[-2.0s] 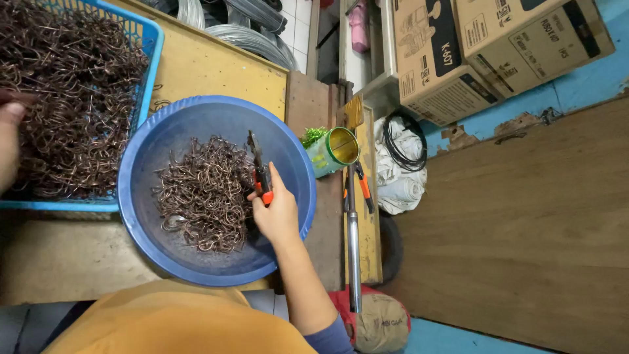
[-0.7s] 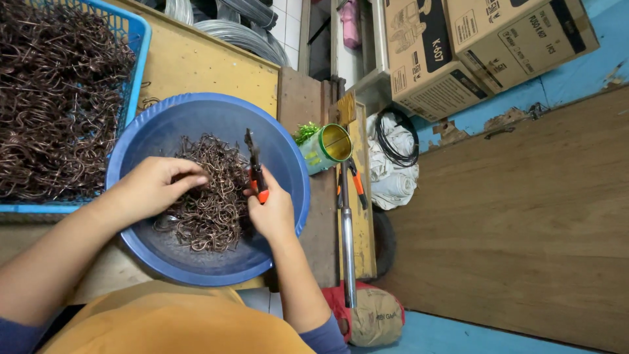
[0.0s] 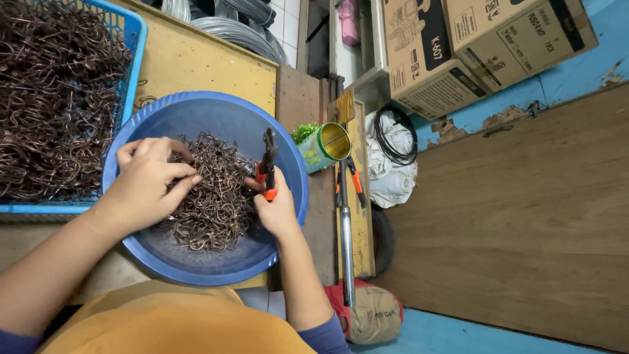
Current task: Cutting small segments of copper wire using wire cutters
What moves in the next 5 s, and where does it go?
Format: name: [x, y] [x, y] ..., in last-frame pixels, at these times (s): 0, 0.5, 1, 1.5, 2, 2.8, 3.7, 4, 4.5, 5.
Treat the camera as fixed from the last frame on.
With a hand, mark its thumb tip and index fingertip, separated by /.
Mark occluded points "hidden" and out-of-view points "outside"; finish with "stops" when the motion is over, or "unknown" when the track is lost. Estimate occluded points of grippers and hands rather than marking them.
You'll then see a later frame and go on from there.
orange and black wire cutters: [268, 171] [250, 179] [247, 179] [245, 180] [242, 183] [236, 185] [232, 186] [232, 186] [231, 181] [232, 179]
small bent copper wire piece: [200, 174] [198, 172] [197, 173] [197, 174] [195, 172] [192, 169] [191, 162] [191, 161] [186, 157] [183, 154]
left hand: [196, 180]/[197, 181] [193, 177]/[196, 183] [192, 178]/[193, 188] [190, 180]/[191, 187] [189, 176]/[189, 188] [187, 174]/[186, 185] [187, 169]/[183, 179] [186, 167]/[182, 178] [181, 161]/[180, 167] [178, 159]/[177, 165]
right hand: [260, 199]/[259, 165] [256, 206]/[260, 161] [255, 205]/[260, 161] [256, 208]/[264, 164] [252, 208]/[255, 173] [244, 209]/[246, 186] [232, 206]/[243, 192] [233, 206]/[245, 196] [221, 208]/[248, 168] [236, 202]/[248, 170]

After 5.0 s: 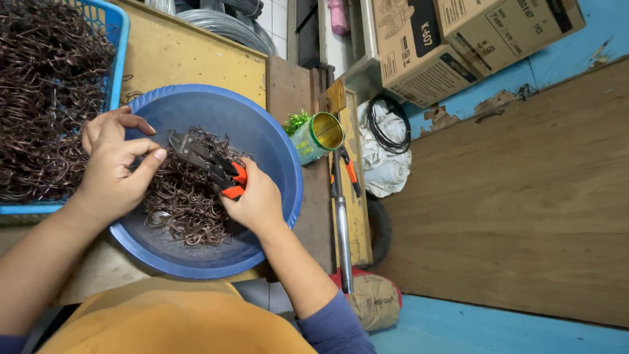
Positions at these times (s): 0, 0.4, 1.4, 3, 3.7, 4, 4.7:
orange and black wire cutters: [220, 172] [222, 173] [251, 179] [246, 174] stops
small bent copper wire piece: hidden hidden hidden [20, 73] [188, 149] [188, 144] [187, 138]
left hand: [162, 153]/[162, 160] [167, 155]/[164, 166] [92, 147]/[92, 119] [21, 76]/[21, 66] [187, 160]/[181, 151] [176, 134]/[174, 139] [186, 147]/[183, 142]
right hand: [226, 196]/[236, 163] [227, 196]/[243, 195] [247, 190]/[269, 147] [246, 192]/[267, 146] [243, 189]/[268, 147] [246, 190]/[268, 147] [246, 190]/[256, 168]

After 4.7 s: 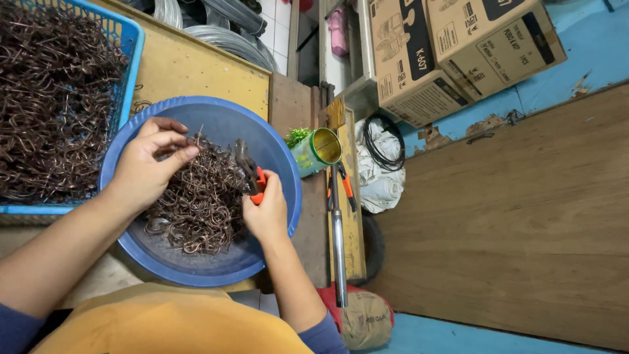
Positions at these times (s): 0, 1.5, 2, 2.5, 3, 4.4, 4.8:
orange and black wire cutters: [253, 177] [240, 179] [238, 182] [238, 182] [235, 181] [227, 185] [224, 184]
small bent copper wire piece: [197, 143] [196, 156] [197, 155] [197, 153] [193, 150] stops
left hand: [195, 152]/[192, 147] [194, 163]/[193, 163] [196, 163]/[197, 161] [195, 160]/[193, 159] [193, 157]/[192, 154] [194, 156]/[192, 150] [190, 153]/[188, 147]
right hand: [248, 196]/[259, 175] [243, 202]/[252, 173] [239, 203]/[246, 183] [240, 202]/[245, 190] [217, 203]/[244, 173] [225, 207]/[242, 195] [215, 202]/[232, 206]

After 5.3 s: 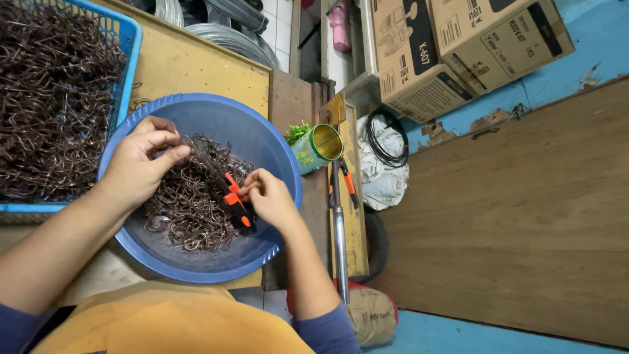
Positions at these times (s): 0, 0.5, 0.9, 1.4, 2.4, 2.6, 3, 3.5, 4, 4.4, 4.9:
orange and black wire cutters: [225, 184] [221, 182] [214, 180] [242, 155] [236, 158] [226, 166] [221, 167] [232, 162] [234, 162] [225, 163] [225, 165]
small bent copper wire piece: [189, 145] [187, 144] [188, 142] [197, 152] [195, 149] [182, 136] [183, 141] [181, 137] [176, 132] [172, 136] [171, 139]
left hand: [186, 150]/[185, 145] [186, 151]/[183, 144] [183, 148]/[180, 143] [199, 162]/[199, 152] [195, 157]/[196, 151] [186, 149]/[185, 142] [188, 151]/[187, 143] [183, 150]/[182, 140] [175, 146]/[172, 138] [168, 143]/[167, 136] [168, 145]/[168, 137]
right hand: [252, 188]/[244, 188] [225, 200]/[219, 193] [221, 202]/[215, 183] [247, 171]/[248, 164] [238, 174]/[240, 169] [240, 182]/[233, 178] [217, 202]/[235, 191] [237, 189]/[246, 194] [242, 197]/[238, 186] [240, 199]/[242, 191] [241, 197]/[245, 191]

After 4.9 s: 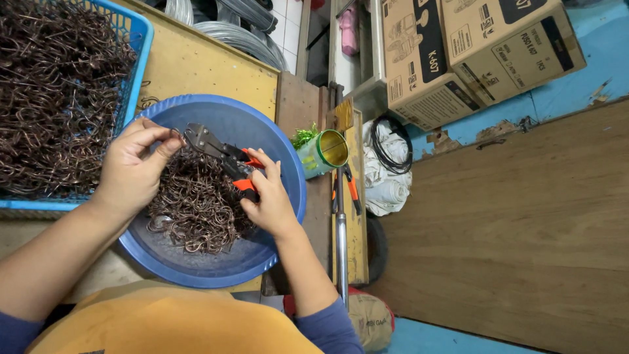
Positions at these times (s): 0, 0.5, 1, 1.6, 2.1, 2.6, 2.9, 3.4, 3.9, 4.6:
orange and black wire cutters: [233, 164] [235, 166] [236, 168] [234, 168] [234, 166] [236, 165] [237, 166] [239, 165] [250, 154] [256, 155]
small bent copper wire piece: [182, 137] [186, 142] [188, 143] [191, 142] [190, 140] [192, 143] [194, 144] [196, 147] [197, 141] hidden
left hand: [179, 142]/[179, 135] [183, 148]/[185, 141] [186, 148]/[187, 139] [186, 145]/[186, 136] [185, 144]/[185, 137] [190, 149]/[190, 140] [189, 148]/[190, 139] [190, 150]/[192, 140] [191, 153]/[190, 142] [169, 138]/[156, 116]
right hand: [248, 197]/[252, 192] [249, 198]/[247, 179] [246, 195]/[265, 154] [244, 197]/[247, 174] [243, 196]/[256, 191] [249, 193]/[251, 180] [250, 192]/[254, 187] [257, 185]/[263, 184] [258, 183]/[255, 165] [259, 184]/[262, 178]

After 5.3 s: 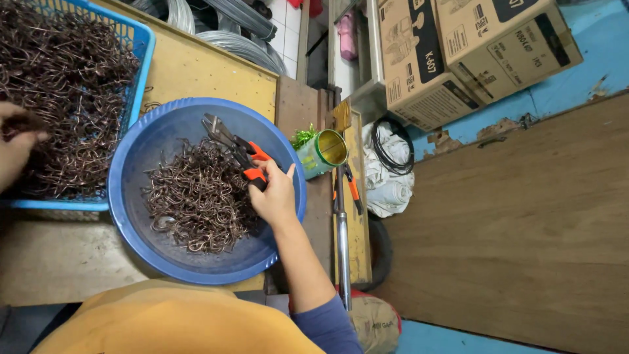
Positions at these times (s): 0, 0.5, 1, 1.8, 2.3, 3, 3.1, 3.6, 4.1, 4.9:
orange and black wire cutters: [244, 155] [243, 156] [248, 155] [240, 148] [237, 151] [260, 149] [262, 148] [271, 146] [263, 146] [258, 151]
small bent copper wire piece: [41, 133] [56, 102] [203, 136] [197, 152] [189, 164] [204, 136] [203, 139] [203, 135] hidden hidden
left hand: [47, 128]/[30, 108] [50, 100]/[38, 95] [203, 138]/[193, 140] [194, 157]/[195, 150] [185, 174]/[183, 171] [197, 149]/[198, 141] [195, 150]/[197, 145] [193, 151]/[193, 149] [194, 159]/[208, 151] [199, 172]/[202, 163]
right hand: [256, 183]/[254, 173] [257, 186]/[258, 177] [258, 186]/[260, 175] [252, 180]/[256, 169] [250, 177]/[256, 172] [264, 180]/[263, 175] [265, 178]/[262, 171] [256, 165]/[265, 163] [256, 163]/[263, 164] [250, 167]/[260, 167]

